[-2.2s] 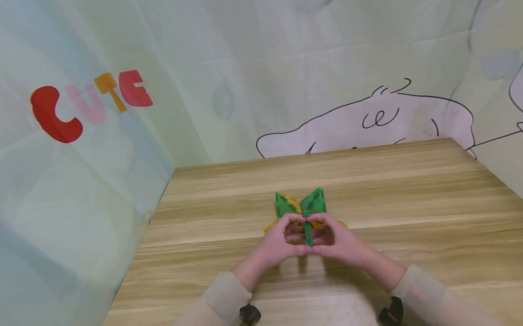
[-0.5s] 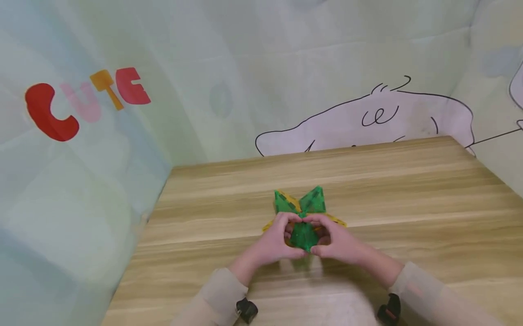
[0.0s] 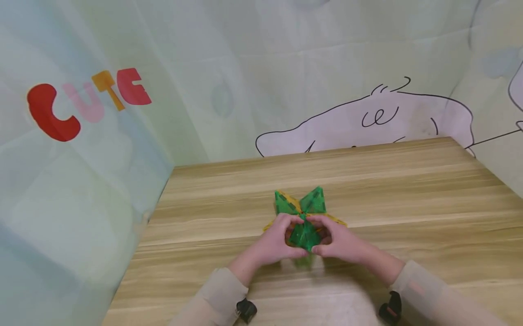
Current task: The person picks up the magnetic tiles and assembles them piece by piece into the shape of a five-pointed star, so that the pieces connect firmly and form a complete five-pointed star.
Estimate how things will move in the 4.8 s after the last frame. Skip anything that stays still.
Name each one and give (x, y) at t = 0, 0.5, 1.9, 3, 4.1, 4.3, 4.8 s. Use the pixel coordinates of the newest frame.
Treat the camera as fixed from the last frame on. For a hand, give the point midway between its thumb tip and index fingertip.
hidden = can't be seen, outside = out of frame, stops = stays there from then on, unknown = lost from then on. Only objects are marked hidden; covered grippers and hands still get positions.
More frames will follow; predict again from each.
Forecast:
left hand: (295, 236) (292, 239) (292, 237) (297, 236) (274, 220) stops
right hand: (298, 233) (295, 236) (297, 235) (300, 241) (317, 216) (321, 217) (321, 217)

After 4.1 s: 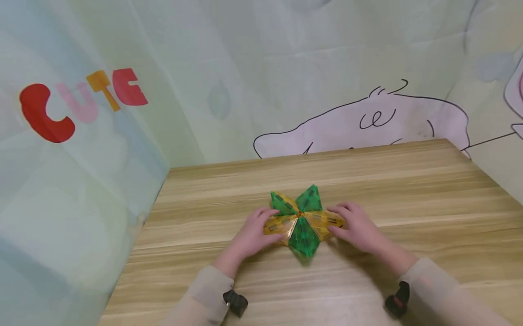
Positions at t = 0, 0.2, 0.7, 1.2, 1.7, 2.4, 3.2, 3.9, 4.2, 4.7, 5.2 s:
left hand: (272, 222) (267, 223) (268, 223) (268, 224) (273, 224) (268, 226) (260, 226) (232, 198) (232, 195) unknown
right hand: (316, 218) (320, 219) (320, 219) (322, 220) (329, 224) (329, 223) (335, 223) (371, 184) (371, 182) (370, 182) (366, 185)

